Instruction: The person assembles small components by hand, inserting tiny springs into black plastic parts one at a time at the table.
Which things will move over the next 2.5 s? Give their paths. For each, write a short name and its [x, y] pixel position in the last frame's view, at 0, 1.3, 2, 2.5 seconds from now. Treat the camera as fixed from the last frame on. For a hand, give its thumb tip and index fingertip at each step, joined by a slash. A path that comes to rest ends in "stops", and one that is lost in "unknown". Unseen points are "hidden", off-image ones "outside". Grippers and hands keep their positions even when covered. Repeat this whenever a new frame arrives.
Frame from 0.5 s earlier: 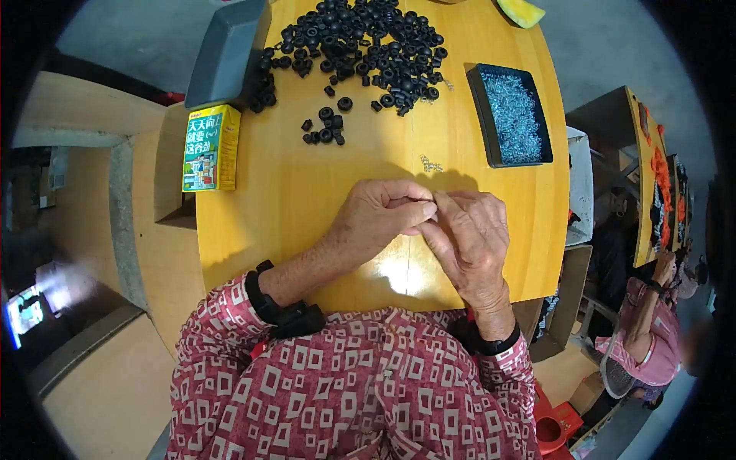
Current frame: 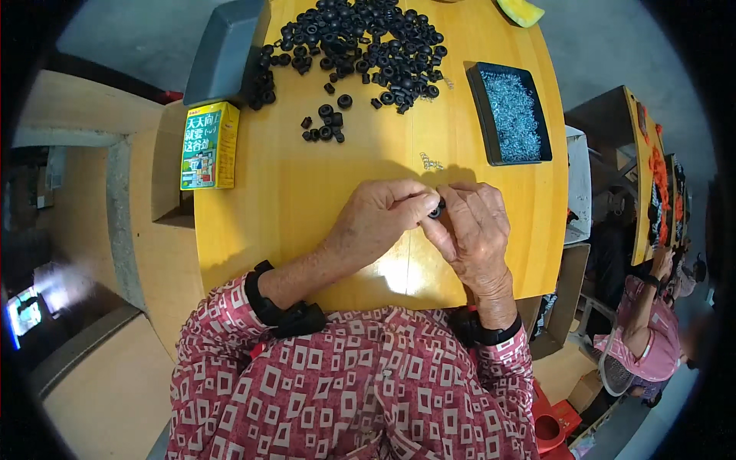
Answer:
left hand: [429, 203]/[433, 206] [450, 201]/[451, 186] [420, 212]/[421, 208] [414, 210]/[418, 207]
right hand: [427, 215]/[445, 190] [408, 239]/[407, 213] [419, 210]/[430, 196] [414, 218]/[436, 209]

